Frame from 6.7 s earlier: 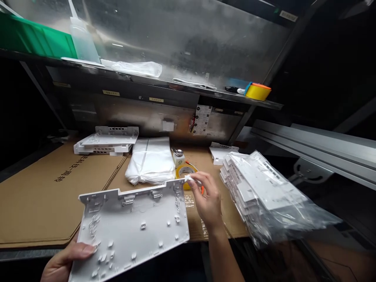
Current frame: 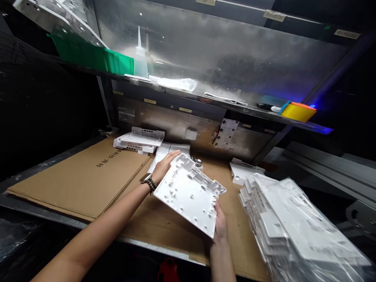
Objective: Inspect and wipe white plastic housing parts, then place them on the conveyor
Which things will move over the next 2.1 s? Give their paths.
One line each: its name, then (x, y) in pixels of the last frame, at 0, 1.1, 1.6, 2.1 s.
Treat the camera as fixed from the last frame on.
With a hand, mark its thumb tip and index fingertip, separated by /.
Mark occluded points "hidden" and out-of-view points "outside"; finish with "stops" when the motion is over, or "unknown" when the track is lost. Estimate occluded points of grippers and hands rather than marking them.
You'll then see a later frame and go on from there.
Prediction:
white plastic housing panel: (189, 193) (211, 231) (257, 226) (318, 219)
clear plastic bag: (170, 157) (212, 227) (262, 233) (327, 240)
left hand: (178, 164)/(182, 155) (184, 197)/(204, 191) unknown
right hand: (213, 196)/(200, 193) (234, 246)/(233, 235) unknown

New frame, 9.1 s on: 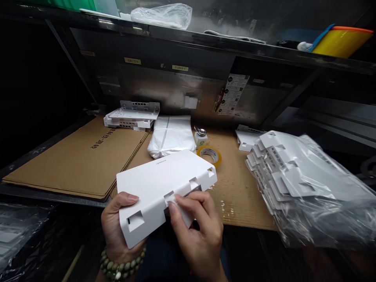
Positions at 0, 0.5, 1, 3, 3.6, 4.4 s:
white plastic housing panel: (164, 188) (163, 189) (169, 189) (178, 184) (175, 185) (173, 170)
small white wiping cloth: (173, 201) (167, 204) (165, 206) (266, 190) (223, 181) (160, 215)
left hand: (139, 196)/(138, 169) (142, 197)/(137, 172) (147, 194)/(148, 172) (168, 192)/(167, 183) (169, 197)/(173, 191) (156, 169)/(162, 155)
right hand: (180, 204)/(178, 199) (174, 210)/(173, 205) (171, 211)/(170, 209) (269, 189)/(259, 181) (222, 190)/(223, 177) (169, 221)/(163, 209)

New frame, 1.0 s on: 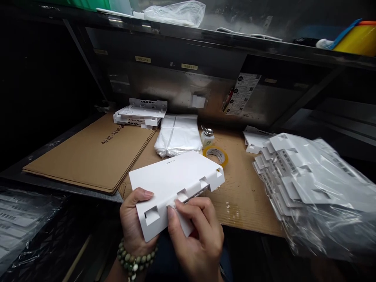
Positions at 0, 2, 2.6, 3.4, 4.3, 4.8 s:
white plastic housing panel: (175, 186) (184, 183) (182, 183) (179, 169) (161, 178) (165, 188)
small white wiping cloth: (173, 204) (272, 194) (228, 182) (169, 211) (227, 187) (239, 185)
left hand: (154, 191)/(155, 169) (175, 190)/(174, 180) (176, 195)/(180, 189) (164, 166)/(169, 153) (135, 185)/(136, 158) unknown
right hand: (177, 209)/(177, 206) (279, 194)/(267, 184) (230, 191)/(231, 178) (176, 219)/(171, 206) (229, 188)/(226, 182) (241, 188)/(239, 181)

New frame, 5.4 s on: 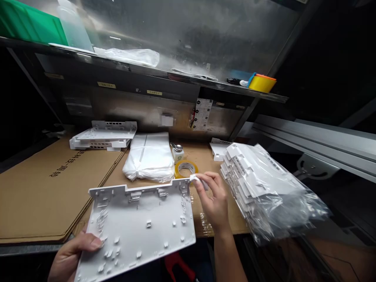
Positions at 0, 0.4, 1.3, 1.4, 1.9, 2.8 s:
white plastic housing panel: (141, 229) (152, 217) (137, 196) (136, 196) (199, 216) (191, 224)
small white wiping cloth: (196, 180) (149, 182) (191, 174) (190, 173) stops
left hand: (98, 248)/(105, 204) (152, 226)/(141, 182) (101, 207)/(111, 178) (100, 203)/(117, 182) (150, 179)/(149, 178) (153, 163)/(147, 155)
right hand: (200, 182)/(196, 177) (158, 189)/(153, 177) (184, 170)/(190, 171) (182, 170)/(189, 169) (222, 210)/(207, 207) (226, 213)/(211, 210)

